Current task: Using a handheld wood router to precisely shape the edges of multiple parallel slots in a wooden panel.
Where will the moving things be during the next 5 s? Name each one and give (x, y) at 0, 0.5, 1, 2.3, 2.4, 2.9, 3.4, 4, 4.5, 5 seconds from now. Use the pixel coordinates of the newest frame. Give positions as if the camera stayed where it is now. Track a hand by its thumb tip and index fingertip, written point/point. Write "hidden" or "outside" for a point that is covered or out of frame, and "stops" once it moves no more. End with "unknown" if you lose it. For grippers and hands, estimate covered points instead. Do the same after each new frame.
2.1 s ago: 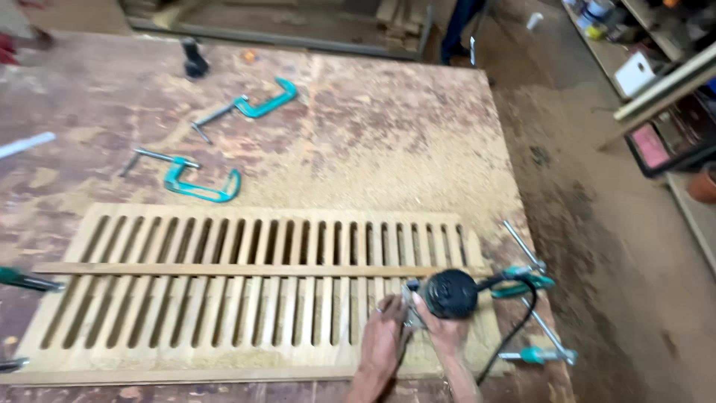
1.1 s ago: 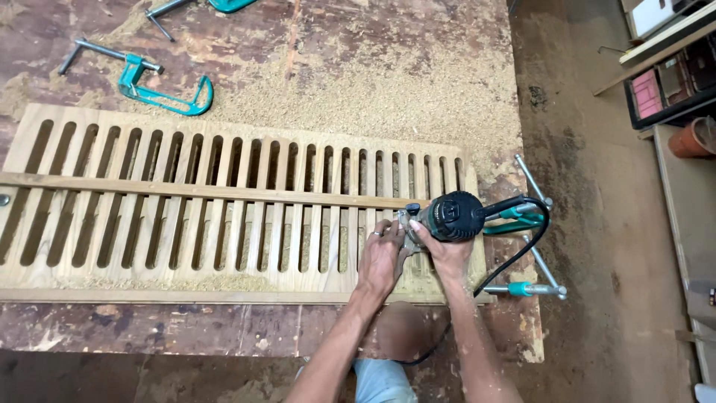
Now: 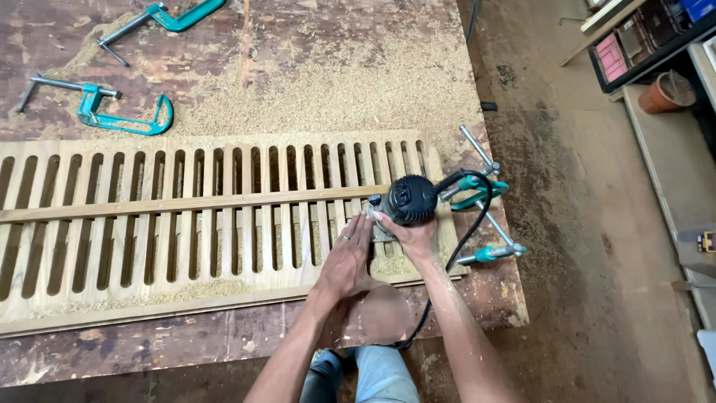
black and teal corded trim router: (404, 204) (405, 214) (410, 229) (406, 223) (409, 221) (412, 222) (412, 231) (411, 241) (412, 223) (409, 237)
left hand: (393, 292)/(368, 220) (393, 298)/(367, 218) (393, 300)/(367, 228) (390, 322)/(351, 272) (397, 318)/(368, 278) (386, 306)/(378, 285) (377, 298)/(353, 226) (389, 296)/(368, 230) (403, 296)/(405, 297) (385, 300)/(366, 230)
right hand: (377, 216)/(402, 195) (373, 219)/(395, 207) (383, 235)/(400, 226) (380, 229)/(401, 220) (376, 235)/(404, 217) (374, 240)/(389, 215) (382, 241)/(390, 226) (381, 246)/(390, 233) (373, 234)/(381, 219) (376, 248)/(386, 229)

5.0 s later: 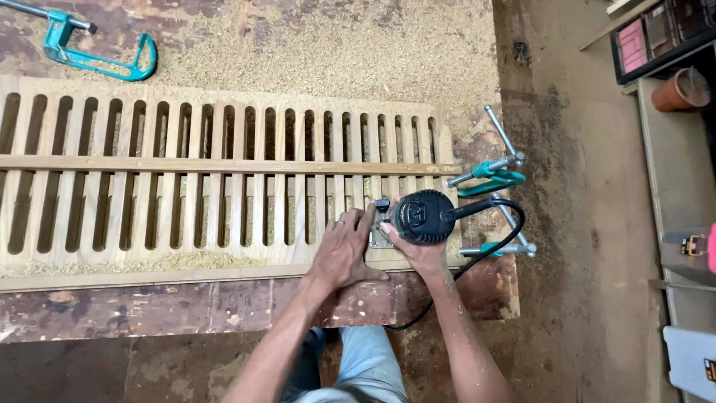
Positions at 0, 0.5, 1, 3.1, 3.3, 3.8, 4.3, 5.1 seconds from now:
black and teal corded trim router: (417, 219) (417, 234) (417, 233) (419, 208) (417, 197) (412, 181) (417, 180) (422, 218)
left hand: (385, 283)/(372, 207) (381, 278)/(372, 215) (381, 274)/(371, 216) (391, 284)/(364, 203) (389, 287)/(364, 204) (384, 285)/(362, 203) (386, 280)/(369, 204) (408, 293)/(408, 266)
right hand: (381, 227)/(395, 208) (382, 235)/(398, 225) (383, 222)/(396, 218) (390, 201)/(390, 203) (389, 192)/(388, 194) (374, 174)/(390, 165) (390, 190)/(429, 164) (384, 238)/(404, 206)

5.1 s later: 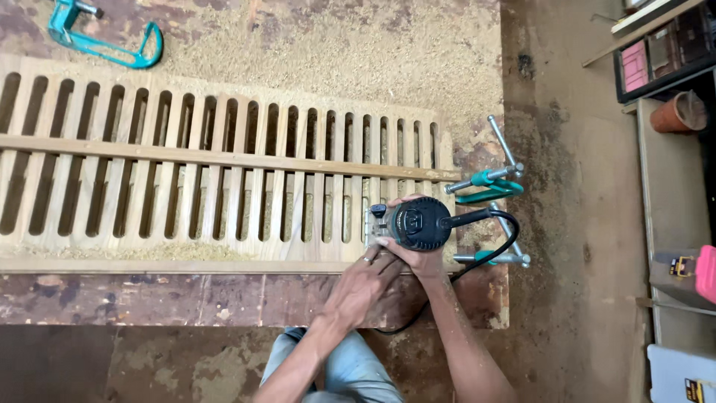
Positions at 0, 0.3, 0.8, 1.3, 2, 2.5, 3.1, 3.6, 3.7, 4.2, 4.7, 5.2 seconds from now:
black and teal corded trim router: (414, 224) (415, 209) (412, 192) (413, 234) (409, 236) (409, 194) (413, 191) (412, 232) (413, 238) (407, 228) (409, 186) (411, 220)
left hand: (395, 298)/(397, 270) (399, 287)/(395, 258) (368, 286)/(350, 207) (369, 286)/(366, 209) (370, 276)/(359, 210) (368, 220)/(366, 194) (371, 223)/(369, 198) (363, 244)/(363, 234) (360, 251)/(363, 242) (362, 251)/(360, 227) (362, 219)/(365, 192) (369, 248)/(366, 218)
right hand: (374, 241)/(396, 211) (382, 217)/(394, 196) (381, 195)/(387, 188) (379, 233)/(398, 213) (373, 229)/(391, 210) (376, 190)/(387, 183) (379, 197)/(391, 180) (376, 236)/(394, 215) (377, 242)/(395, 221) (369, 232)/(386, 212) (375, 194)/(384, 179) (375, 226)/(389, 205)

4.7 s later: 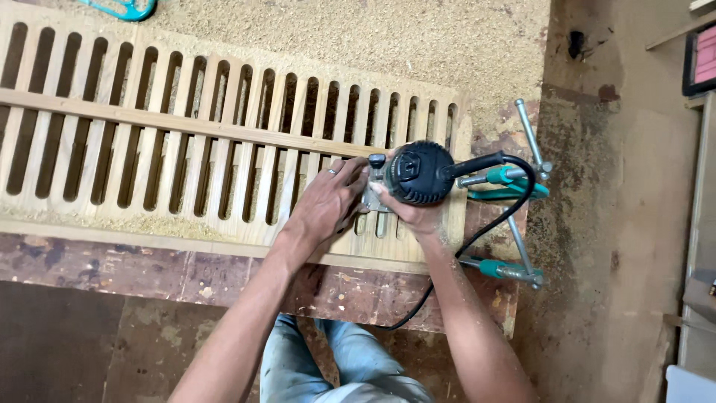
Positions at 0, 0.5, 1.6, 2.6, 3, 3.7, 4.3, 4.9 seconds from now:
black and teal corded trim router: (414, 177) (411, 217) (398, 143) (431, 165) (436, 180) (440, 196) (437, 191) (436, 177)
left hand: (359, 209)/(365, 180) (361, 243)/(362, 209) (369, 230)/(353, 215) (403, 240)/(391, 210) (405, 249)/(395, 210) (392, 250)/(387, 207) (374, 228)/(381, 187) (378, 204)/(389, 176)
right hand: (373, 183)/(385, 167) (369, 220)/(386, 199) (369, 141)/(383, 136) (394, 166)/(425, 146) (387, 182)/(428, 167) (403, 197)/(414, 185) (400, 184)/(410, 174) (401, 171)/(407, 167)

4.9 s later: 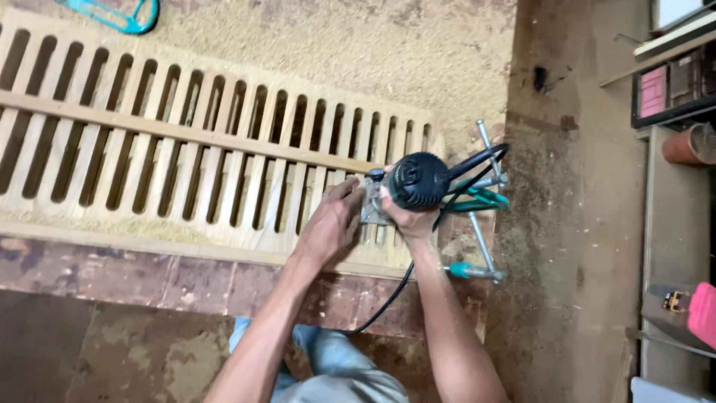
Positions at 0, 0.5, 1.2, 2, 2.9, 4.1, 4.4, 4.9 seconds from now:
black and teal corded trim router: (412, 186) (394, 180) (394, 163) (418, 204) (415, 188) (420, 211) (415, 203) (414, 217)
left hand: (359, 210)/(370, 185) (488, 162)/(484, 141) (476, 112)/(484, 109) (369, 242)/(365, 204) (367, 222)/(368, 194) (376, 254)/(368, 215) (361, 275)/(367, 202) (366, 284)/(370, 198)
right hand: (380, 180)/(386, 176) (386, 171)/(392, 175) (404, 178)/(412, 181) (382, 198)/(393, 193) (379, 186)/(392, 173) (388, 202)/(403, 196) (376, 203)/(393, 191) (380, 218)/(394, 208)

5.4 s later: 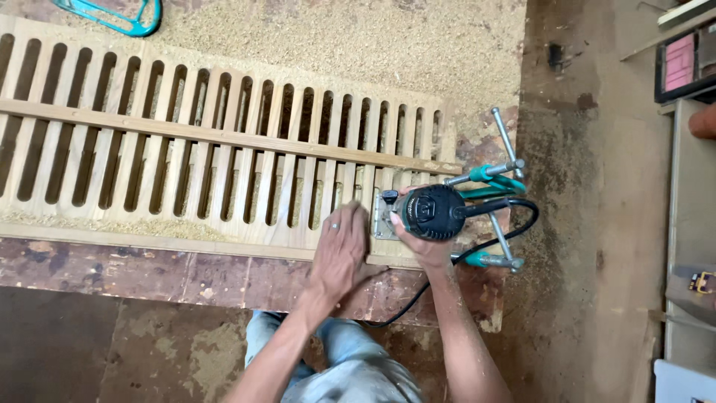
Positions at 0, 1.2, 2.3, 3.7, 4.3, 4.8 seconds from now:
black and teal corded trim router: (424, 214) (424, 201) (424, 206) (425, 238) (421, 240) (423, 224)
left hand: (387, 277)/(370, 216) (410, 294)/(408, 269) (394, 283)/(403, 255) (375, 278)/(378, 210) (375, 278)/(373, 210) (361, 263)/(371, 207)
right hand: (387, 209)/(403, 195) (388, 212)/(402, 191) (382, 211)/(400, 198) (390, 235)/(404, 218) (375, 238)/(400, 215) (376, 223)/(399, 204)

